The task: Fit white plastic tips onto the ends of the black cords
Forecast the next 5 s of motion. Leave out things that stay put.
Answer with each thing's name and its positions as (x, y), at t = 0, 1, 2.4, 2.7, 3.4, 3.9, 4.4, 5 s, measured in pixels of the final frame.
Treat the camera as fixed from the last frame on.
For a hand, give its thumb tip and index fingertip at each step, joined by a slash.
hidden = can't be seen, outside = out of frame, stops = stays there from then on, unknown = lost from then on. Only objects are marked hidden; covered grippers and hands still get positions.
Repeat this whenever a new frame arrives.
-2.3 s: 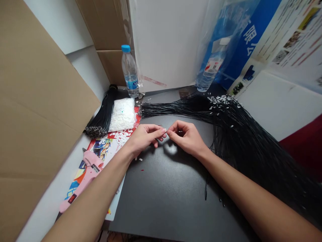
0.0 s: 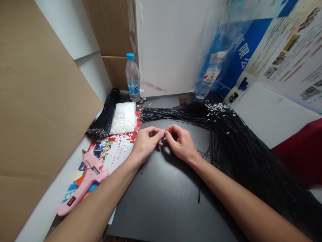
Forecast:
black cord: hidden hidden (171, 88) (182, 120) (174, 120) stops
white plastic tip: hidden hidden hidden (161, 126) (166, 133) (168, 136) stops
left hand: (167, 132)/(165, 135) (130, 133)/(133, 134) (156, 125)/(156, 122) (160, 128)/(161, 124) (167, 131)/(166, 131) (169, 135)/(168, 134) (169, 136)/(168, 135) (170, 138)/(169, 137)
right hand: (164, 133)/(165, 137) (223, 106)/(224, 104) (187, 39)/(179, 41) (213, 38)/(212, 57) (169, 137)/(169, 139) (169, 139)/(169, 142) stops

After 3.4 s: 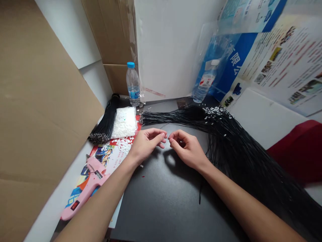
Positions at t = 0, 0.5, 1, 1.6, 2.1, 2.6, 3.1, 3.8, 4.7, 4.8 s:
left hand: (167, 134)/(166, 134) (169, 138)/(168, 137) (169, 139)/(169, 138) (171, 141)/(169, 140) (169, 141)/(169, 140) (169, 140)/(169, 140) (168, 138)/(169, 137) stops

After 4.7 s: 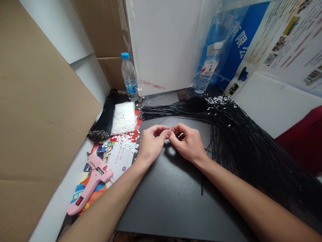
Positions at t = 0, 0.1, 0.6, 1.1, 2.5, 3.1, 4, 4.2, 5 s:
white plastic tip: (169, 132) (170, 132) (180, 116) hidden hidden hidden hidden hidden hidden
left hand: (169, 130)/(170, 129) (169, 131)/(170, 129) (163, 125)/(163, 118) (142, 141)/(143, 141) (163, 129)/(164, 126) (165, 129)/(162, 126) (172, 131)/(171, 132) (172, 132)/(171, 133) (170, 128)/(169, 128)
right hand: (171, 133)/(171, 137) (171, 133)/(171, 137) (184, 120)/(184, 121) (214, 97)/(223, 98) unknown

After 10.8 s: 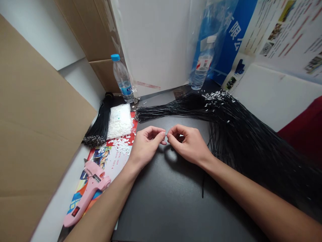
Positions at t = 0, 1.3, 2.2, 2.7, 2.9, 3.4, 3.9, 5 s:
left hand: (168, 132)/(165, 134) (169, 136)/(167, 139) (170, 134)/(168, 137) (116, 130)/(121, 126) (123, 135)/(131, 133) (133, 134)/(138, 132) (135, 130)/(136, 133) (159, 126)/(156, 129)
right hand: (169, 136)/(168, 141) (169, 137)/(169, 142) (168, 136)/(167, 139) (217, 89)/(220, 87) (185, 102)/(185, 101) (145, 118)/(146, 117) (144, 114)/(145, 117) (174, 98)/(156, 100)

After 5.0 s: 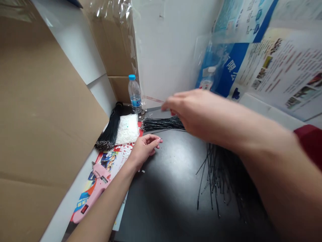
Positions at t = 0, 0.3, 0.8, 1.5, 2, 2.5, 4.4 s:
black cord: (179, 130) (170, 143) (170, 146) (170, 150) (169, 150) (170, 150) hidden
white plastic tip: hidden (165, 143) (168, 145) (168, 148) (168, 149) (168, 150) hidden
left hand: (164, 139)/(161, 141) (169, 145)/(164, 143) (169, 146)/(168, 145) (169, 149)/(167, 148) (170, 150)/(168, 150) (171, 149)/(168, 150) (133, 150)/(137, 148)
right hand: (179, 119)/(165, 119) (172, 144)/(168, 146) (171, 146)/(169, 149) (172, 151)/(170, 151) (174, 152)/(171, 153) (173, 152)/(171, 153) (209, 116)/(223, 119)

